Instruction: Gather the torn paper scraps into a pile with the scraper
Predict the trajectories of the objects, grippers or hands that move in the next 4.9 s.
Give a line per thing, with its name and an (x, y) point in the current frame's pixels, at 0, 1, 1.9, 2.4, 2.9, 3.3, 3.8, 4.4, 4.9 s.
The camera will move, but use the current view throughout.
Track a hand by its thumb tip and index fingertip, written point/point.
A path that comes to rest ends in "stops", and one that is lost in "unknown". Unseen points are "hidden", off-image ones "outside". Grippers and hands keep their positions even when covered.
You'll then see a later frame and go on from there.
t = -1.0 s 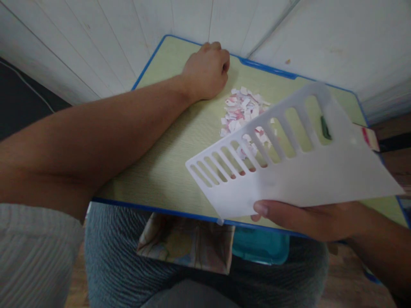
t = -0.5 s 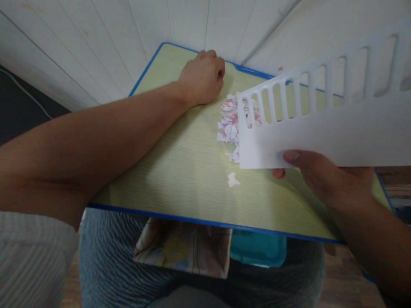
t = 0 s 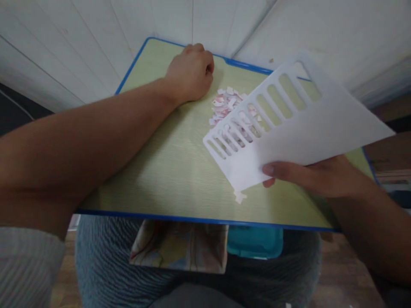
white slotted plastic scraper: (292, 128) (279, 151) (282, 142) (330, 105) (332, 104) (334, 101) (323, 106) (329, 104) (330, 102)
torn white and pink paper scraps: (232, 114) (232, 114) (232, 114) (226, 119) stops
left hand: (206, 73)/(209, 73) (224, 72)/(215, 75) (206, 73)/(209, 72) (211, 79)/(221, 77) (206, 76)/(215, 76) (205, 74)/(209, 74) (206, 74)/(209, 74) (205, 74)/(209, 74) (208, 77)/(218, 78)
right hand: (260, 168)/(269, 183) (274, 193)/(280, 196) (271, 180)/(280, 183) (266, 140)/(274, 156) (264, 144)/(275, 161) (264, 139)/(277, 158) (264, 148)/(276, 166) (263, 143)/(275, 162) (260, 141)/(270, 161)

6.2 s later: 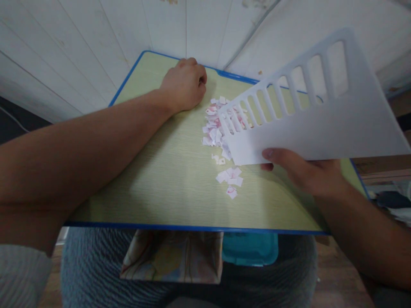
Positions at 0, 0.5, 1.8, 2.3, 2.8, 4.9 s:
white slotted plastic scraper: (315, 115) (287, 130) (309, 120) (299, 121) (306, 126) hidden
right hand: (258, 151)/(272, 167) (243, 167)/(255, 177) (255, 160)/(267, 177) (248, 160)/(254, 171) (250, 165)/(252, 171) unknown

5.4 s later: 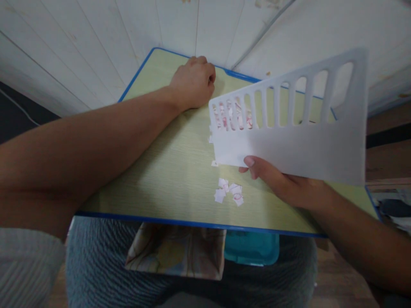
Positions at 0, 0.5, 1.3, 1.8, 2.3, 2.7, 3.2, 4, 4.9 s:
white slotted plastic scraper: (292, 130) (293, 129) (293, 129) (285, 136) (293, 137) (300, 139) (297, 143) (297, 139) (285, 136)
right hand: (244, 168)/(240, 170) (244, 163)/(241, 174) (243, 165)/(246, 178) (239, 169)/(242, 176) unknown

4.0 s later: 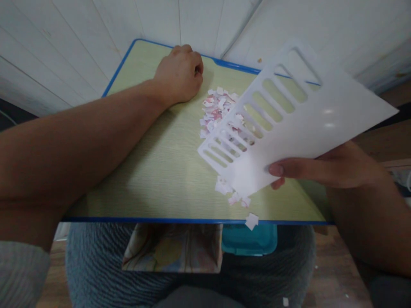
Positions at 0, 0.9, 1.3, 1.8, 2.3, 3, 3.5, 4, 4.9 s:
white slotted plastic scraper: (289, 127) (276, 124) (270, 131) (267, 157) (267, 150) (256, 150) (255, 152) (262, 153) (317, 87)
right hand: (263, 180)/(275, 185) (249, 175)/(266, 182) (250, 182)/(263, 184) (267, 200)/(273, 204) (270, 187)/(274, 186) (256, 194)/(265, 197) (258, 195)/(267, 199) (265, 194)/(271, 195) (271, 130)/(276, 140)

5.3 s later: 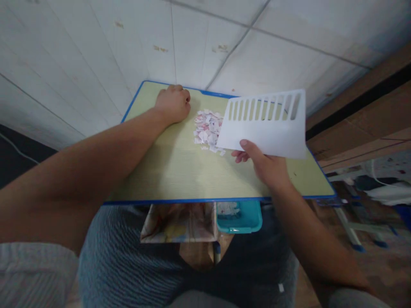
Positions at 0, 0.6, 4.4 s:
white slotted plastic scraper: (265, 125) (245, 135) (219, 148)
left hand: (187, 104)/(189, 101) (162, 133)/(162, 122) (183, 108)/(187, 104)
right hand: (238, 139)/(238, 153) (225, 149)/(225, 164) (206, 178)/(214, 188)

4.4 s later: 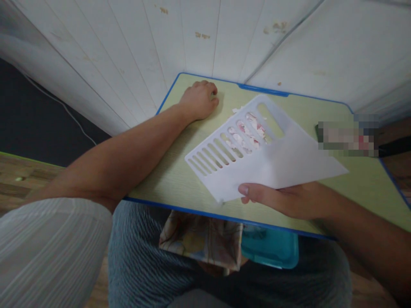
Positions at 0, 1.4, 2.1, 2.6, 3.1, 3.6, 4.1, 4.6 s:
white slotted plastic scraper: (260, 157) hidden (235, 166) (244, 160) (250, 160) (251, 159) (358, 91) (329, 127)

